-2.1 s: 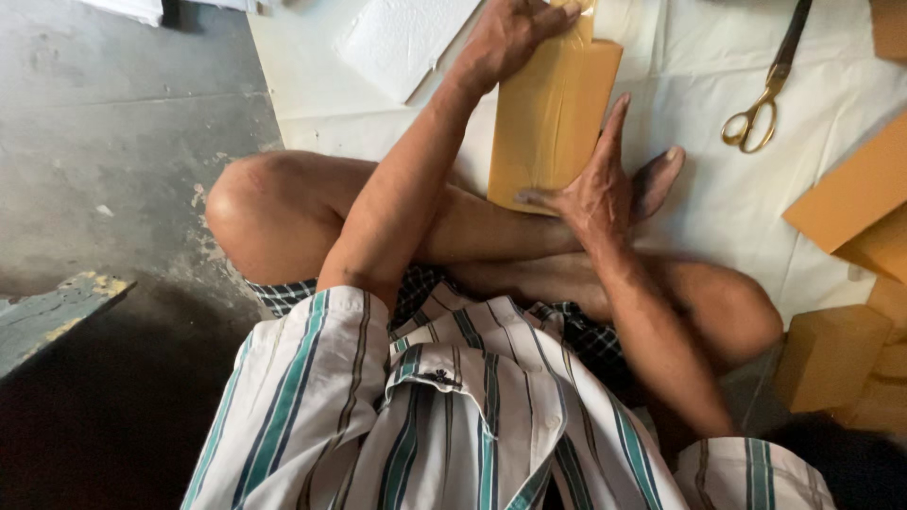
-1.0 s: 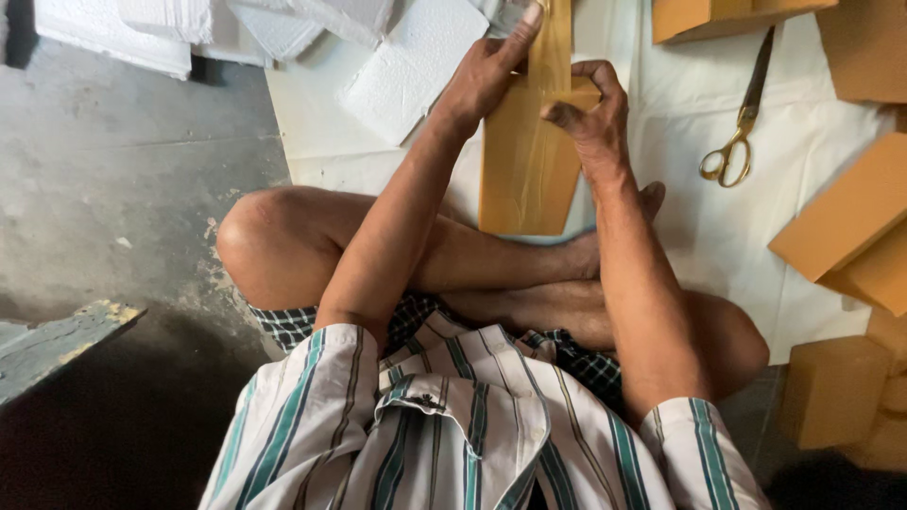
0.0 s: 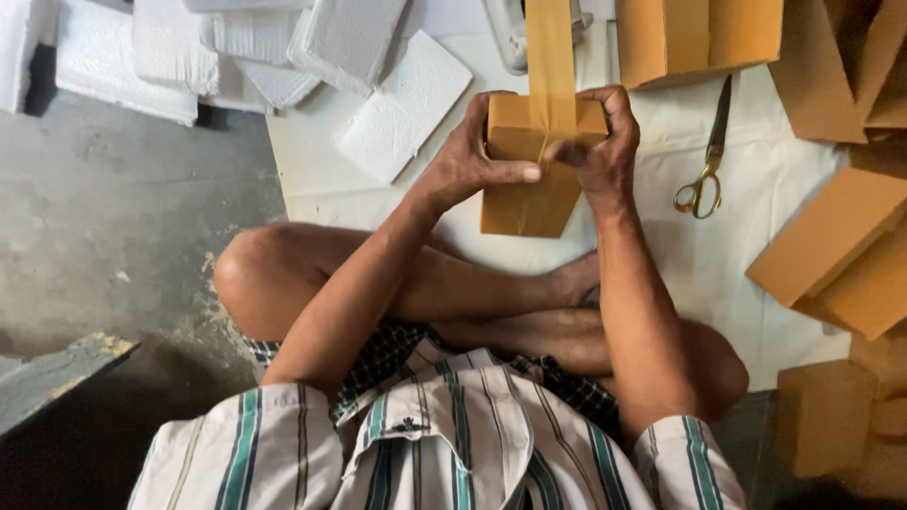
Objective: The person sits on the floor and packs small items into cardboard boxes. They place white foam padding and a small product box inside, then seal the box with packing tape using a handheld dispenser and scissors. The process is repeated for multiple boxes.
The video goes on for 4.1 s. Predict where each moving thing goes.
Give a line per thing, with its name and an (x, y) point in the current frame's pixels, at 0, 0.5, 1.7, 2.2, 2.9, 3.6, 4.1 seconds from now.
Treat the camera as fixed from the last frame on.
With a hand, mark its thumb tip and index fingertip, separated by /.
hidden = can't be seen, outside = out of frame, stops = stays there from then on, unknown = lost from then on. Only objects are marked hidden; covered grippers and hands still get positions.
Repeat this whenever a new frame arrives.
taped brown cardboard box: (539, 163) (516, 173) (521, 179) (521, 180) (534, 171) (531, 165) (521, 157)
left hand: (528, 171)/(507, 106) (528, 172)/(497, 119) (534, 172)/(505, 124) (536, 175)/(505, 127) (484, 115)/(512, 110) (402, 8)/(475, 19) (511, 190)/(500, 128)
right hand: (546, 157)/(578, 101) (520, 126)/(529, 127) (550, 96)/(561, 131) (536, 106)/(550, 130) (534, 194)/(546, 142) (535, 192)/(542, 146) (553, 196)/(552, 123)

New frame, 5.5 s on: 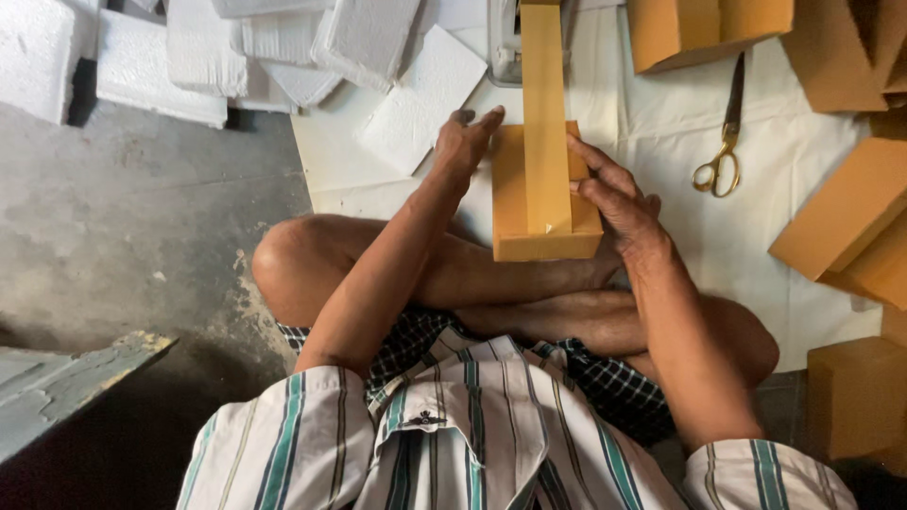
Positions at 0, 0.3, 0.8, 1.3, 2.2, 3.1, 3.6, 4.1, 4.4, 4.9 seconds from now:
taped brown cardboard box: (544, 191) (529, 192) (537, 186) (536, 181) (532, 177) (533, 174) (531, 195) (530, 181) stops
left hand: (499, 109)/(479, 117) (509, 112)/(502, 124) (494, 94)/(514, 96) (492, 91)/(514, 88) (485, 84)/(514, 99) (518, 106)/(506, 116) (512, 118)/(510, 115) (507, 109)/(499, 113) (501, 110)/(500, 125) (505, 105)/(503, 123)
right hand: (582, 185)/(566, 141) (571, 209)/(565, 144) (583, 157)/(571, 122) (583, 158)/(576, 117) (611, 153)/(590, 113) (489, 276)/(535, 206) (487, 146)/(538, 68) (476, 291)/(517, 216) (468, 209)/(520, 126) (474, 252)/(522, 168)

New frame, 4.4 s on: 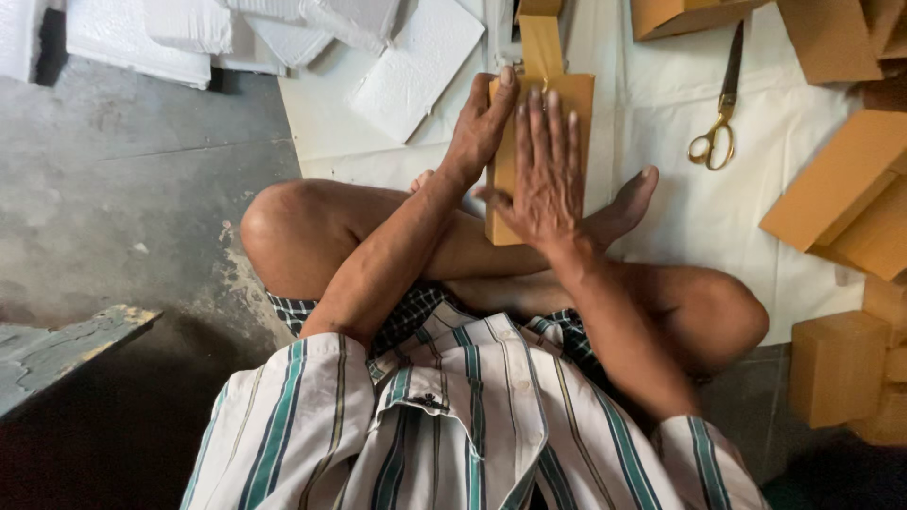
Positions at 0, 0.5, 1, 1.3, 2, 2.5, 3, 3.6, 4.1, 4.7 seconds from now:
taped brown cardboard box: (539, 159) (539, 156) (537, 154) (539, 155) (537, 161) (546, 169) (539, 181) (534, 180) (543, 211) (583, 263)
left hand: (507, 79)/(504, 96) (512, 74)/(508, 93) (510, 72)/(509, 92) (508, 74)/(507, 95) (508, 76)/(509, 98) (474, 64)/(526, 99) (526, 45)/(535, 73) (544, 77)/(519, 100) (551, 129)/(548, 139) (589, 247)/(591, 216)
right hand: (471, 186)/(527, 97) (476, 231)/(528, 142) (477, 156)/(535, 82) (487, 181)/(543, 98) (496, 124)/(551, 49) (564, 147)/(550, 133) (558, 159)/(548, 149) (551, 160)/(538, 162) (557, 230)/(558, 168) (571, 297)/(591, 230)

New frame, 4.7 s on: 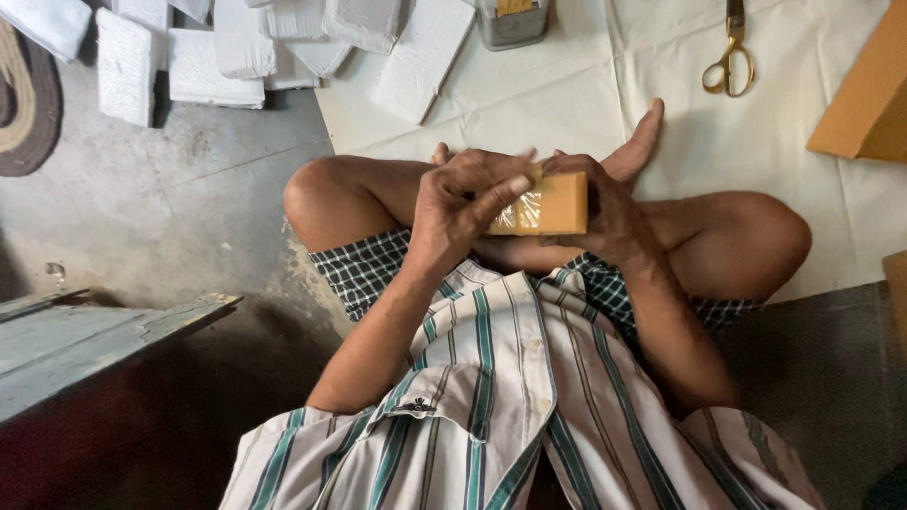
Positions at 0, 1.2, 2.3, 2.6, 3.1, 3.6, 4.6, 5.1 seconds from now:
taped brown cardboard box: (536, 205) (528, 248) (541, 206) (532, 223) (547, 193) (554, 112) (542, 110) (550, 114)
left hand: (523, 185)/(526, 154) (493, 294)/(506, 280) (471, 179)/(475, 177) (473, 171)/(472, 185) (484, 163)/(484, 155) (489, 92)/(482, 111) (458, 87)/(473, 93) (477, 95)/(476, 116)
right hand: (540, 243)/(551, 172) (628, 216)/(606, 166) (620, 161)/(622, 131) (583, 180)/(587, 167) (631, 133)/(643, 103) (500, 75)/(544, 27) (465, 37)/(499, 21) (477, 35)/(487, 24)

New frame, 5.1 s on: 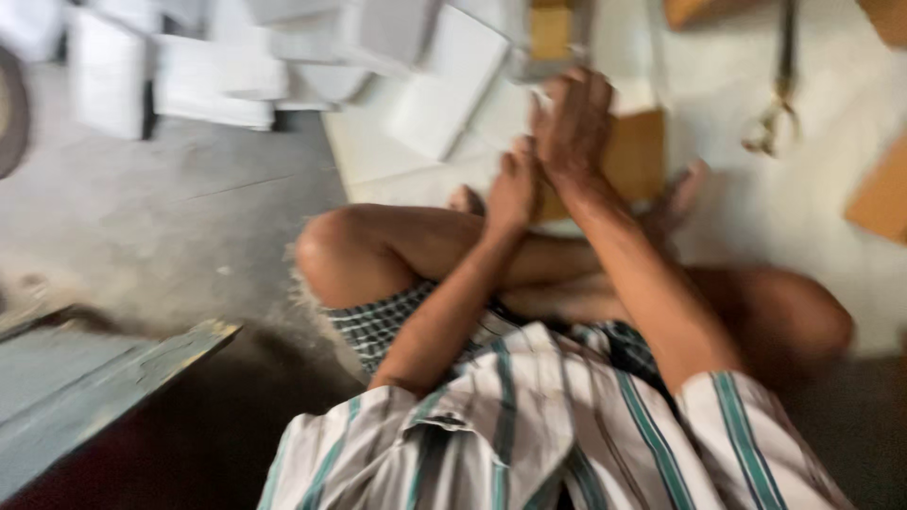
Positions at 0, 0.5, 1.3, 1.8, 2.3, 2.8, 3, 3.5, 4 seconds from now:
taped brown cardboard box: (595, 164) (584, 175) (569, 178) (591, 183) (592, 203) (562, 127) (547, 145) (612, 155) outside
left hand: (529, 142)/(519, 158) (541, 146)/(520, 174) (517, 139)/(507, 169) (517, 139)/(520, 158) (556, 170)/(524, 159) (568, 174)/(541, 145) (556, 182)/(536, 163) (583, 215)/(570, 162) (556, 174)/(544, 146)
right hand: (542, 92)/(557, 85) (605, 112)/(628, 93) (590, 107)/(652, 75) (666, 125)/(667, 139) (645, 164)/(662, 165) (625, 168)/(652, 146) (607, 190)/(613, 172) (633, 216)/(634, 192) outside

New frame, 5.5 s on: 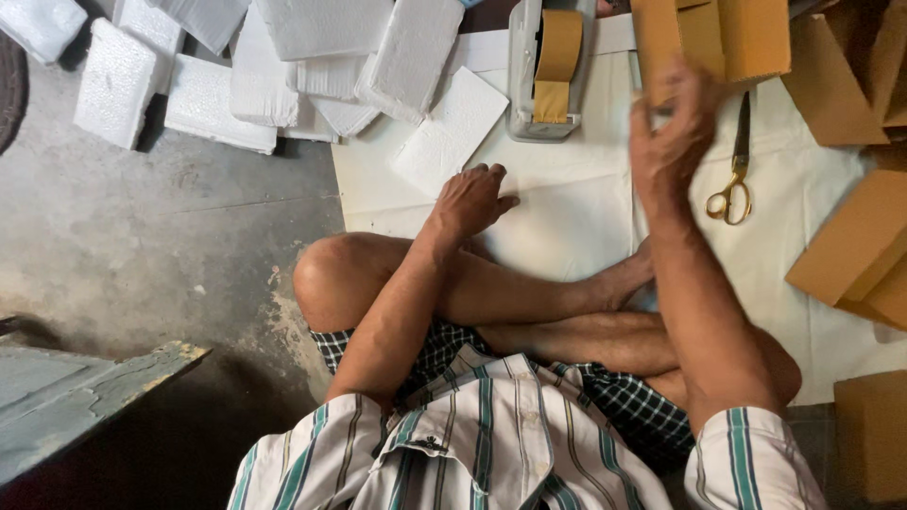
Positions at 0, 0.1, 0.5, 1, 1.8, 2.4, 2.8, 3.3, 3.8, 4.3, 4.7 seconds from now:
open brown cardboard box: (710, 47) (710, 47) (722, 95) (596, 189) (553, 170) (556, 182) (557, 193) (547, 187) (549, 182) (542, 186) (541, 178)
left hand: (515, 201)/(496, 182) (515, 202)/(495, 184) (517, 162)/(496, 159) (460, 125)/(465, 151) (490, 141)/(470, 129) (490, 169)/(479, 149) (485, 190)/(477, 159) (483, 185)/(475, 171) (561, 214)/(548, 173) (580, 202)/(551, 185) (564, 202)/(542, 191)
right hand: (646, 99)/(673, 61) (674, 98)/(714, 67) (713, 192)/(726, 195) (635, 226)/(657, 175) (631, 203)/(639, 169) (622, 217)/(632, 181) (621, 221)/(626, 181) (601, 219)/(625, 188) (602, 217)/(630, 182) (600, 223)/(629, 179) (607, 218)/(627, 188)

